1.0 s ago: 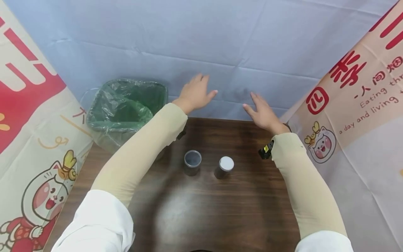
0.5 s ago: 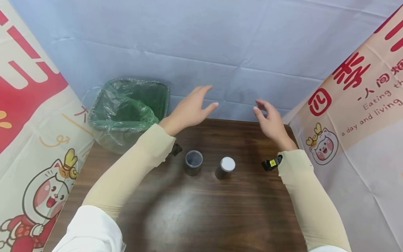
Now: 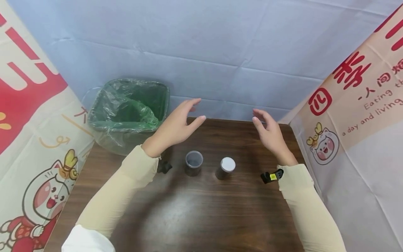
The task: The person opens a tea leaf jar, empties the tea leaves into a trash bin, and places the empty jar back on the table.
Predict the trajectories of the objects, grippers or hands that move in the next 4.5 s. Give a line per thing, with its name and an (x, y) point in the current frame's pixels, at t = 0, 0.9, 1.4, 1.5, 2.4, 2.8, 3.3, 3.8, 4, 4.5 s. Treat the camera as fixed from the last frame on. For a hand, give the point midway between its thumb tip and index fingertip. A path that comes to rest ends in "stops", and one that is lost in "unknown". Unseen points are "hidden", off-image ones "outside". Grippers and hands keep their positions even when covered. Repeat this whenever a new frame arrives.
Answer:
clear plastic tea jar: (194, 165) (194, 165) (194, 165) (194, 165) (193, 164) (194, 164) (199, 163) (205, 163) stops
clear plastic jar lid: (195, 159) (195, 159) (195, 159) (195, 159) (195, 159) (196, 157) (203, 156) (211, 158) stops
left hand: (208, 108) (189, 142) (193, 158) (194, 160) (201, 162) (201, 162) (206, 162) (212, 163) stops
right hand: (258, 114) (248, 134) (241, 148) (239, 150) (236, 153) (237, 153) (234, 153) (225, 154) (223, 154) (216, 157)

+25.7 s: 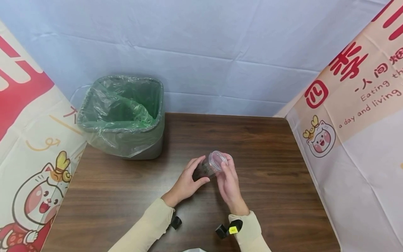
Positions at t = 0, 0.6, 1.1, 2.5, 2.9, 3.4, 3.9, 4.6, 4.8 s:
clear plastic jar lid: (217, 161) (218, 161) (219, 160) (235, 158) (236, 159) (242, 158) (249, 157) (254, 162) (251, 165)
right hand: (225, 157) (222, 158) (220, 158) (238, 155) (239, 154) (245, 157) (254, 153) (255, 161) (253, 164)

